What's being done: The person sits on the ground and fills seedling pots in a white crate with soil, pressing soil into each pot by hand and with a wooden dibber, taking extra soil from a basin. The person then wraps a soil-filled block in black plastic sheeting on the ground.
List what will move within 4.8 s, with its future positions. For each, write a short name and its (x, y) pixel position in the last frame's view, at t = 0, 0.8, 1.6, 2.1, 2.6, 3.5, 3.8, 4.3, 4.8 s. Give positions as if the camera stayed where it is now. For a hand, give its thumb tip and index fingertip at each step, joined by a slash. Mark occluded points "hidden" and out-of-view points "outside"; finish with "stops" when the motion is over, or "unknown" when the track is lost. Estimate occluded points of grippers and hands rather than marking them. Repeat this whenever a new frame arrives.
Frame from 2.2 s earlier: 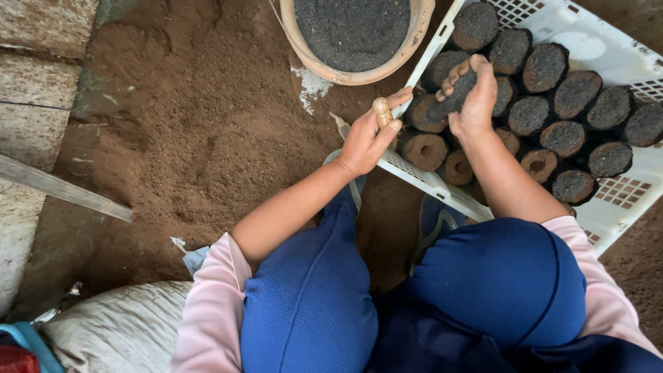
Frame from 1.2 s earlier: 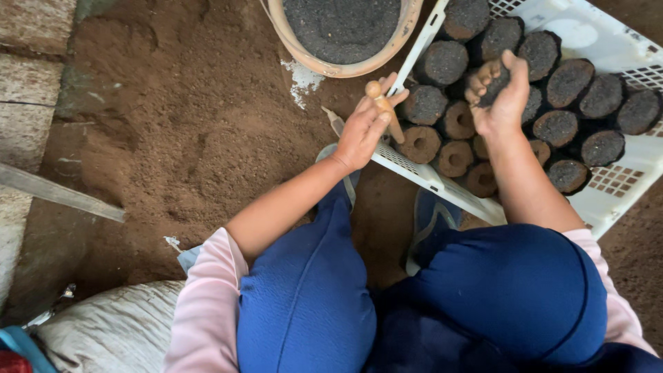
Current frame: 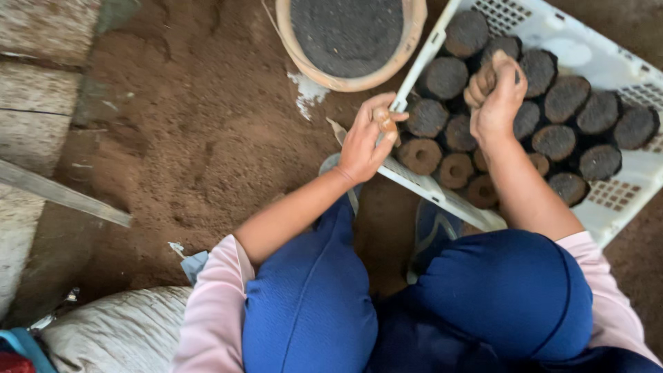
wooden dibber: (386, 122) (334, 98) (411, 120) (395, 115) (393, 116) (394, 117) (393, 117) (392, 117) (402, 116)
left hand: (395, 133)/(398, 120) (340, 102)/(348, 97) (412, 123)/(420, 121) (401, 120)/(408, 119) (399, 122)/(406, 121) (400, 122)/(405, 120) (399, 121)/(405, 119) (401, 121)/(406, 120) (408, 118)/(411, 122)
right hand: (501, 54)/(495, 83) (328, 37)/(335, 27) (545, 58)/(533, 76) (542, 113)/(523, 128) (537, 113)/(522, 129) (598, 133)/(573, 152) (581, 146)/(560, 160) (581, 148)/(554, 160) (602, 138)/(567, 149)

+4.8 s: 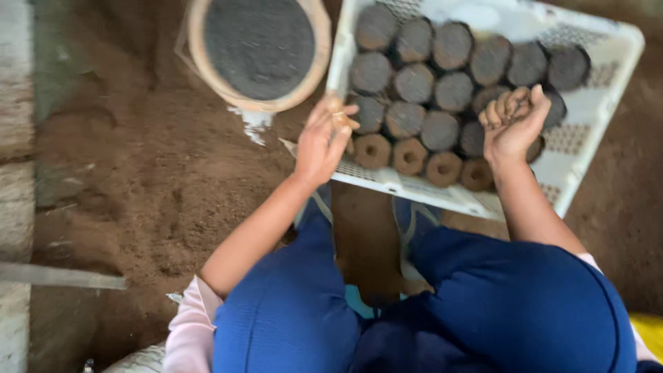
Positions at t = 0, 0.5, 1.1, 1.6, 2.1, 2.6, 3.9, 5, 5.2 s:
wooden dibber: (340, 120) (250, 102) (243, 111) (287, 129) (314, 132) (315, 132) (342, 134) (272, 124) (272, 129)
left hand: (344, 121)/(352, 123) (251, 101)/(265, 95) (240, 111)/(265, 109) (288, 131)/(308, 125) (316, 135)/(329, 130) (318, 136)/(330, 135) (345, 141)/(352, 141) (277, 130)/(287, 126) (276, 133)/(287, 129)
right hand: (541, 88)/(514, 108) (296, 17)/(298, 25) (258, 70)/(267, 58) (318, 27)/(324, 46) (392, 85)/(389, 106) (386, 92)/(387, 110) (429, 115)/(427, 132) (264, 22)/(256, 3) (250, 52)/(249, 30)

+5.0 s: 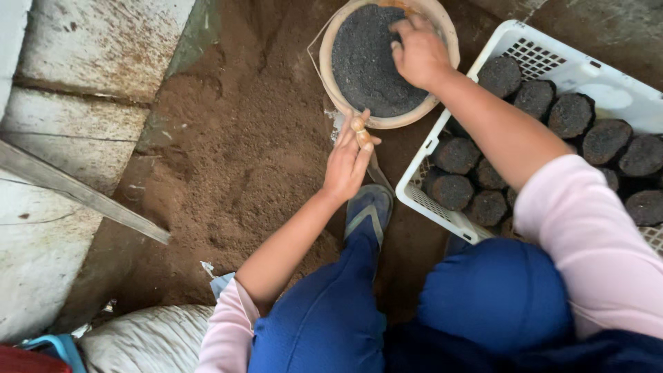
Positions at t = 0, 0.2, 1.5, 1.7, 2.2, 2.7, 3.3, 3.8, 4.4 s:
wooden dibber: (364, 138) (363, 142) (426, 154) (424, 154) (422, 153) (425, 155) (425, 156) (425, 138) (349, 127)
left hand: (369, 145)/(375, 143) (368, 147)/(375, 146) (431, 159)/(436, 160) (428, 159)/(433, 161) (427, 159)/(432, 161) (430, 162)/(433, 162) (429, 163)/(434, 162) (429, 148)/(434, 141) (354, 129)/(362, 129)
right hand: (388, 43)/(387, 24) (361, 65)/(365, 44) (574, 176)/(559, 189) (561, 186)/(547, 199) (556, 189)/(549, 199) (607, 215)/(595, 225) (599, 219)/(589, 233) (591, 163)/(595, 185) (385, 52)/(388, 35)

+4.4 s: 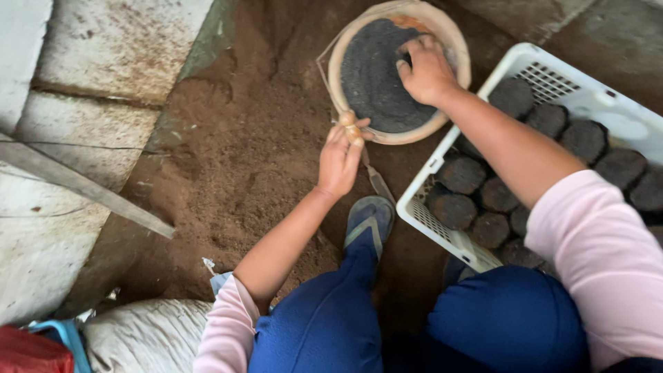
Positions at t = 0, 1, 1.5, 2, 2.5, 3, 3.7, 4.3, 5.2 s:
wooden dibber: (355, 136) (437, 161) (442, 175) (438, 173) (436, 171) (439, 173) (446, 178) (441, 165) (455, 142)
left hand: (360, 139)/(368, 138) (440, 170)/(445, 175) (447, 184)/(449, 186) (443, 179)/(442, 182) (439, 179)/(439, 181) (444, 182)/(444, 184) (449, 188)/(449, 191) (444, 168)/(447, 179) (457, 148)/(462, 154)
right hand: (397, 62)/(401, 45) (510, 116)/(506, 138) outside/(653, 258) outside/(641, 276) (648, 273)/(632, 280) (656, 273)/(639, 280) (593, 160)/(598, 182) (507, 29)/(514, 67) (517, 91)/(521, 109)

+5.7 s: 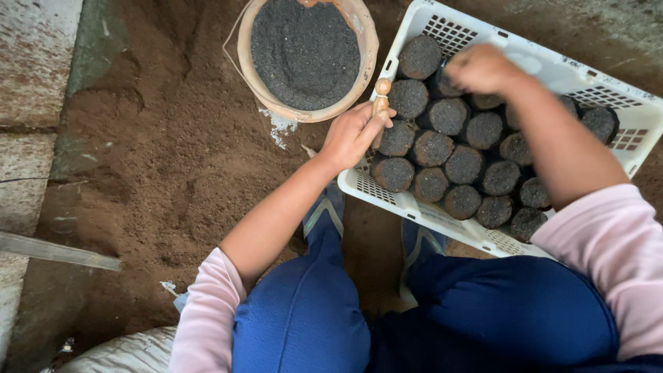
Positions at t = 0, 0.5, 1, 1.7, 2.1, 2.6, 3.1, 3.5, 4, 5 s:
right hand: (445, 69)/(455, 77) (469, 82)/(476, 84) (499, 99)/(508, 104) (554, 101)/(551, 112) (578, 105)/(580, 121) (552, 148)/(551, 165) (513, 134)/(513, 140) (486, 118)/(493, 121) (457, 103)/(462, 107) (397, 104)/(406, 109)

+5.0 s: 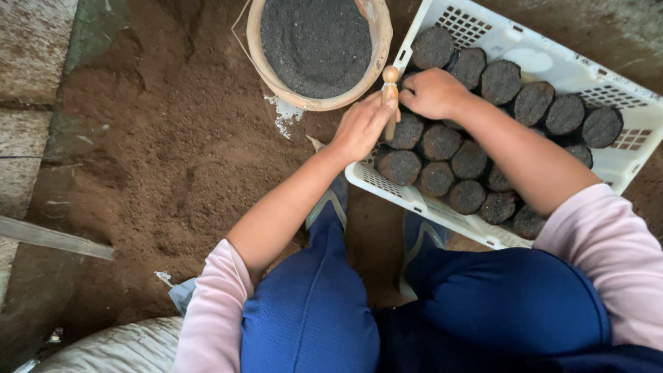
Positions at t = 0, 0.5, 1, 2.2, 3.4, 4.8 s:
wooden dibber: (390, 99) (384, 90) (383, 88) (380, 90) (374, 84) (390, 99)
left hand: (390, 102)/(393, 115) (382, 91)/(386, 107) (383, 88)/(382, 102) (381, 95)/(374, 106) (379, 88)/(367, 101) (394, 104)/(386, 108)
right hand: (403, 98)/(411, 104) (405, 128)/(414, 133) (448, 143)/(457, 152) (513, 173)/(517, 183) (460, 197)/(469, 198) (386, 167)/(394, 167)

